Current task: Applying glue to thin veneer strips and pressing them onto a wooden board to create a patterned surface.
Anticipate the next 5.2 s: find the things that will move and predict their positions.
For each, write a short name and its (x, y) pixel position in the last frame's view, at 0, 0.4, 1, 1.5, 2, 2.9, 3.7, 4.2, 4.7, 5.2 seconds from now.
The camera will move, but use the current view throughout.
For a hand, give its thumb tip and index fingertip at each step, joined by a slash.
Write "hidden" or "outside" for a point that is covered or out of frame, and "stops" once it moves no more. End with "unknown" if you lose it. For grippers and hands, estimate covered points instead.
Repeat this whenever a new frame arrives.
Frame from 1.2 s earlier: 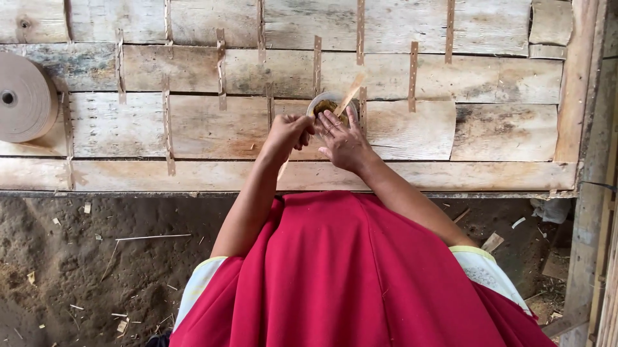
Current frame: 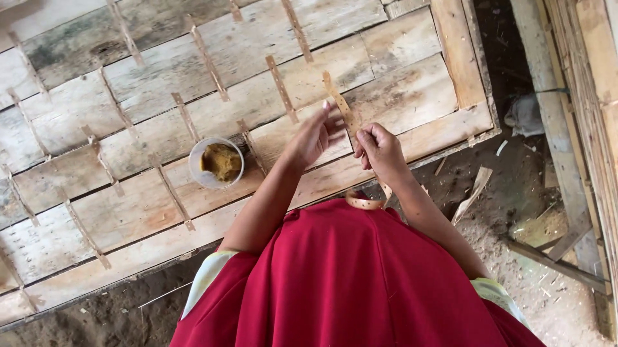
perforated brown veneer tape strip: (355, 135) (352, 138) (348, 145) (348, 145) (349, 142) (346, 144) (347, 143) (349, 147) stops
left hand: (326, 105)/(338, 101) (333, 89)/(332, 90) (334, 94)/(328, 92) (333, 89)/(326, 85) (333, 86)/(333, 86) (332, 87)/(332, 85) (329, 86)/(337, 84) (342, 110)/(339, 93) (349, 122)/(340, 94) (345, 128)/(351, 105)
right hand: (360, 131)/(358, 140) (367, 152)/(363, 160) (361, 158)/(357, 164) (361, 157)/(356, 163) (363, 156)/(358, 161) (359, 158)/(355, 164) stops

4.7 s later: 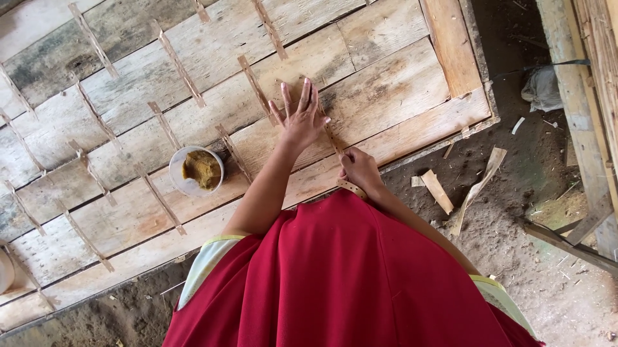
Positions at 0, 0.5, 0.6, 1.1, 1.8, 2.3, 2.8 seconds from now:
perforated brown veneer tape strip: (335, 144) (338, 145) (338, 147) (339, 149) (342, 152) (383, 79) (390, 62)
left hand: (329, 117)/(317, 88) (327, 124)/(330, 99) (335, 131)/(333, 113) (344, 151)/(330, 114) (346, 159)/(332, 112) (354, 160)/(336, 112) (355, 157)/(339, 115)
right hand: (340, 160)/(339, 165) (340, 161)/(338, 166) (339, 161)/(338, 164) (340, 160)/(342, 164) (346, 166)/(347, 169) (364, 62)/(382, 47) (315, 94)/(335, 68)

